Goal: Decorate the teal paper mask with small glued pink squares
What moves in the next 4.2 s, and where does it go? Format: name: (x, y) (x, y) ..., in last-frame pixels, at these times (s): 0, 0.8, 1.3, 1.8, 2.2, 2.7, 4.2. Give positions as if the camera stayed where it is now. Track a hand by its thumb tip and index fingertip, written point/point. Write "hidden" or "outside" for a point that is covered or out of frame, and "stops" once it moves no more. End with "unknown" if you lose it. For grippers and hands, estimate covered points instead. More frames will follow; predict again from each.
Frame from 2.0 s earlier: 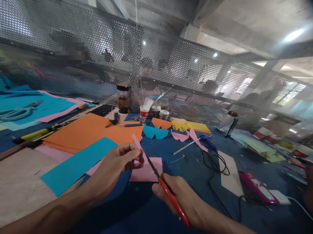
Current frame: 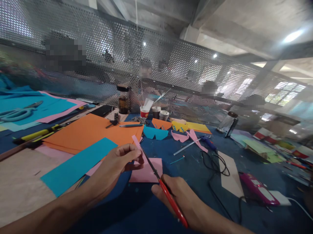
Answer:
narrow pink paper strip: (138, 146) (138, 148) (139, 149) (139, 149) (139, 149) (139, 149) (141, 152)

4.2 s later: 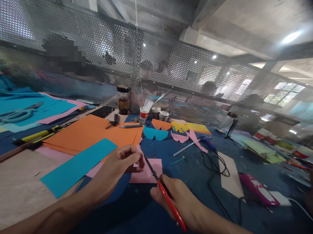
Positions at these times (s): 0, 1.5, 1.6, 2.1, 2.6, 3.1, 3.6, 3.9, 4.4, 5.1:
red and yellow handled scissors: (160, 185) (160, 185) (160, 185) (160, 185) (160, 185) (160, 185) (167, 171) (172, 160) (170, 159) (169, 160)
narrow pink paper strip: (141, 153) (141, 154) (141, 154) (141, 154) (141, 154) (142, 155) (143, 156) (142, 155) (152, 166) (154, 170)
left hand: (143, 154)/(140, 162) (144, 152)/(141, 162) (144, 152)/(141, 162) (144, 153)/(141, 163) (144, 153)/(141, 163) (145, 154)/(141, 163) (143, 152)/(141, 160) (142, 147)/(139, 157) (153, 161)/(148, 168) (154, 164)/(150, 169)
right hand: (152, 190)/(163, 197) (152, 190)/(163, 200) (152, 190)/(163, 200) (152, 189)/(162, 199) (152, 189)/(162, 201) (151, 188)/(162, 199) (155, 182)/(161, 186) (160, 171)/(168, 175) (159, 175)/(162, 173) (158, 178)/(162, 175)

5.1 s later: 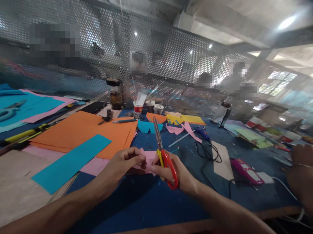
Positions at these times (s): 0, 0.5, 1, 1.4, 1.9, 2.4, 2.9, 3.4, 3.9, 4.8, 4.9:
red and yellow handled scissors: (162, 151) (154, 170) (152, 172) (153, 172) (153, 172) (153, 172) (153, 172) (156, 163) (160, 153) (169, 146) (169, 146)
narrow pink paper strip: (147, 161) (134, 147) (133, 147) (134, 148) (134, 147) (134, 147) (134, 147) (136, 148) (146, 162) (155, 147) (155, 147)
left hand: (147, 155)/(143, 161) (137, 145)/(133, 153) (136, 147)/(132, 156) (137, 148)/(130, 157) (137, 148)/(131, 157) (136, 146)/(132, 156) (136, 147)/(131, 156) (138, 148)/(135, 156) (148, 156)/(143, 162) unknown
right hand: (150, 168)/(156, 165) (146, 178)/(156, 181) (144, 180)/(156, 183) (145, 176)/(156, 184) (145, 175)/(156, 185) (145, 176)/(156, 186) (145, 178)/(157, 186) (148, 169)/(154, 178) (149, 170)/(154, 169) (157, 157)/(162, 158) (158, 157)/(162, 157)

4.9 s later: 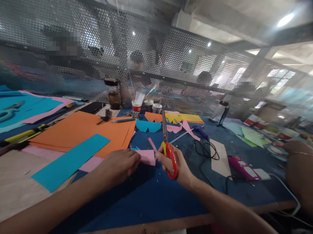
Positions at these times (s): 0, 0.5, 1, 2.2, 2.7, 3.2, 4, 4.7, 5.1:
red and yellow handled scissors: (166, 144) (168, 142) (159, 148) (164, 145) (152, 159) (149, 161) (160, 145) (160, 148) (160, 157)
narrow pink paper strip: (153, 145) (153, 144) (144, 158) (143, 183) (140, 181) (138, 179) (145, 162) (146, 164) (136, 149)
left hand: (137, 160)/(137, 163) (140, 149)/(139, 152) (144, 159)/(144, 153) (143, 178)/(145, 179) unknown
right hand: (155, 154)/(159, 155) (156, 153)/(160, 155) (150, 162)/(152, 162) (156, 153)/(157, 155) (155, 166)/(155, 163) (155, 166)/(153, 159) (148, 160)/(154, 156) (149, 160)/(154, 158) (152, 164)/(158, 169)

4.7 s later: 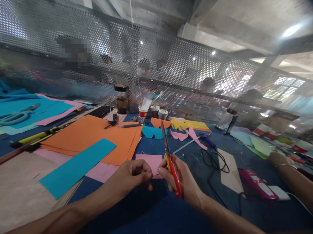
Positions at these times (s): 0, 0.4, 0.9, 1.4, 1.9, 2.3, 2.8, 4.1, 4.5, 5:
red and yellow handled scissors: (169, 158) (169, 168) (166, 177) (166, 180) (165, 181) (165, 182) (165, 182) (166, 182) (171, 171) (168, 167)
narrow pink paper strip: (155, 174) (145, 157) (142, 152) (144, 156) (144, 156) (143, 157) (143, 157) (143, 156) (140, 148) (142, 151)
left hand: (154, 173)/(151, 178) (148, 155)/(146, 162) (144, 151)/(141, 159) (146, 153)/(142, 162) (147, 155)/(142, 165) (147, 155)/(143, 165) (147, 155)/(143, 165) (147, 157)/(143, 165) (141, 147)/(140, 155) (144, 150)/(144, 158)
right hand: (158, 170)/(163, 168) (162, 176)/(167, 181) (157, 188)/(169, 190) (157, 189)/(170, 193) (155, 189)/(168, 192) (155, 191)/(168, 192) (155, 191)/(168, 192) (156, 191)/(168, 193) (164, 174)/(174, 177) (171, 173)/(173, 165)

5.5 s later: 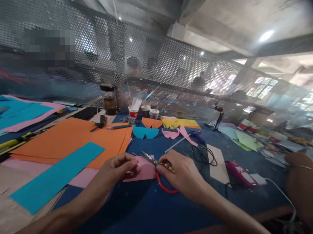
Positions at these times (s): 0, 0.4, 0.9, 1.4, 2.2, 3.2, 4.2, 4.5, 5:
narrow pink paper strip: (137, 166) (139, 166) (142, 164) (132, 165) (137, 164) (138, 164) (136, 173) (136, 173) (139, 168)
left hand: (140, 159)/(137, 165) (141, 163)/(139, 167) (142, 163)/(140, 168) (138, 161)/(136, 166) (139, 162)/(142, 170) (140, 161)/(146, 171) (140, 166)/(141, 177) (141, 166)/(141, 179) (143, 167)/(142, 176)
right hand: (159, 166)/(160, 164) (138, 164)/(140, 164) (145, 156)/(146, 158) (134, 178)/(130, 175) (139, 165)/(141, 166) (138, 167)/(140, 164) (136, 169)/(140, 165) (136, 169)/(139, 167) (138, 164)/(141, 164)

